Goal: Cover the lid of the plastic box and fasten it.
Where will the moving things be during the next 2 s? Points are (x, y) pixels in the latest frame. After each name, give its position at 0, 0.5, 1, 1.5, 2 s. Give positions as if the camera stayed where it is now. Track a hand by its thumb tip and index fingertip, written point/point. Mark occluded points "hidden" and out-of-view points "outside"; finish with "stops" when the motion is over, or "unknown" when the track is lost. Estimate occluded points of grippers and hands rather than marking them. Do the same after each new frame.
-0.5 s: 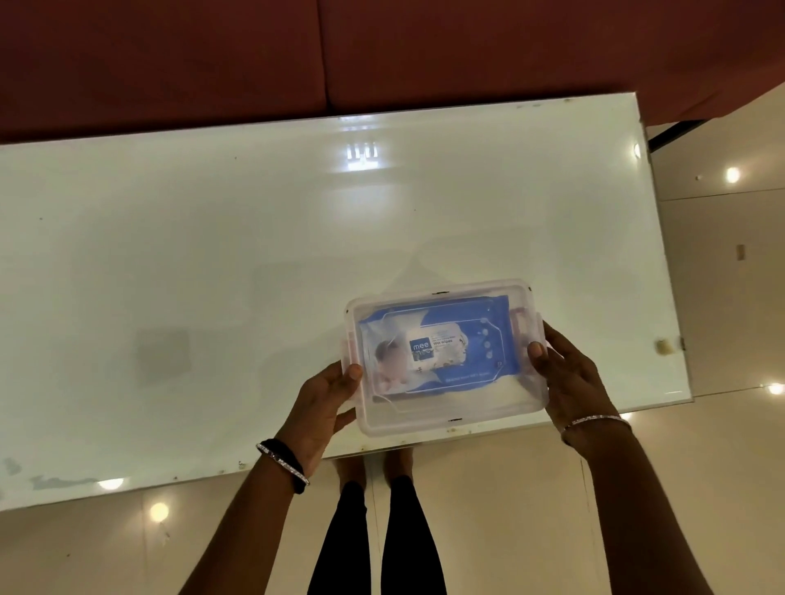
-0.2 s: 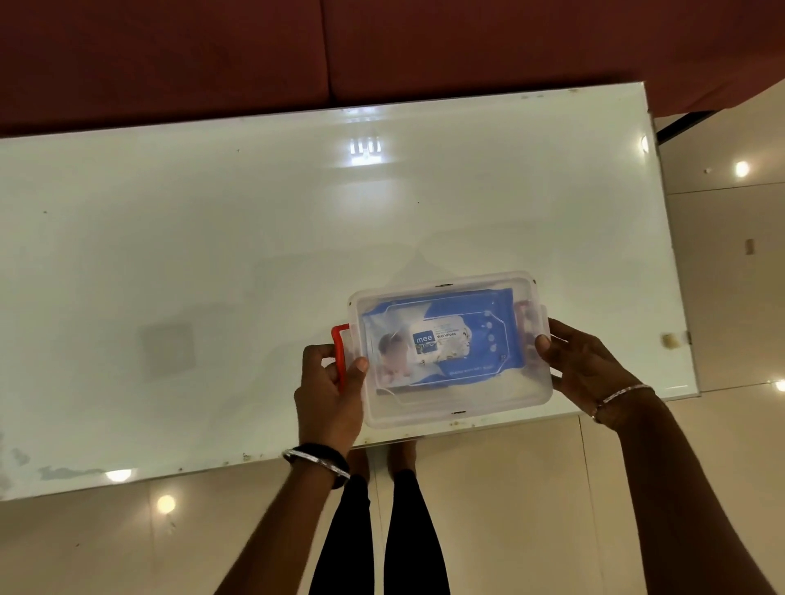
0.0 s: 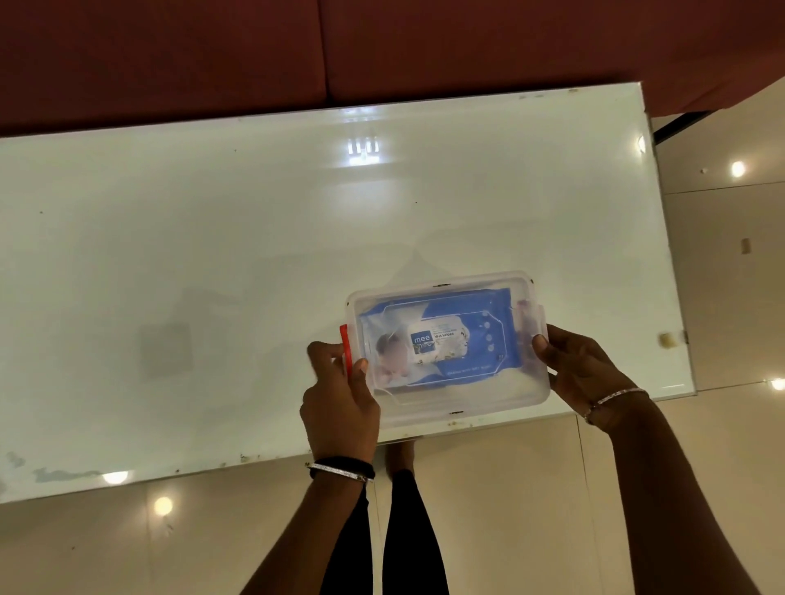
clear lidded plastic box with red latches and wipes pack: (445, 350) (443, 350) (374, 302) (358, 251) (352, 248)
left hand: (362, 355)/(337, 354) (362, 357)/(340, 358) (284, 312)/(262, 311) (263, 257)/(245, 257) (263, 268)/(235, 225)
right hand: (536, 340)/(515, 327) (535, 336)/(534, 326) (477, 282)/(477, 269) (452, 239)/(455, 232) (433, 251)/(460, 200)

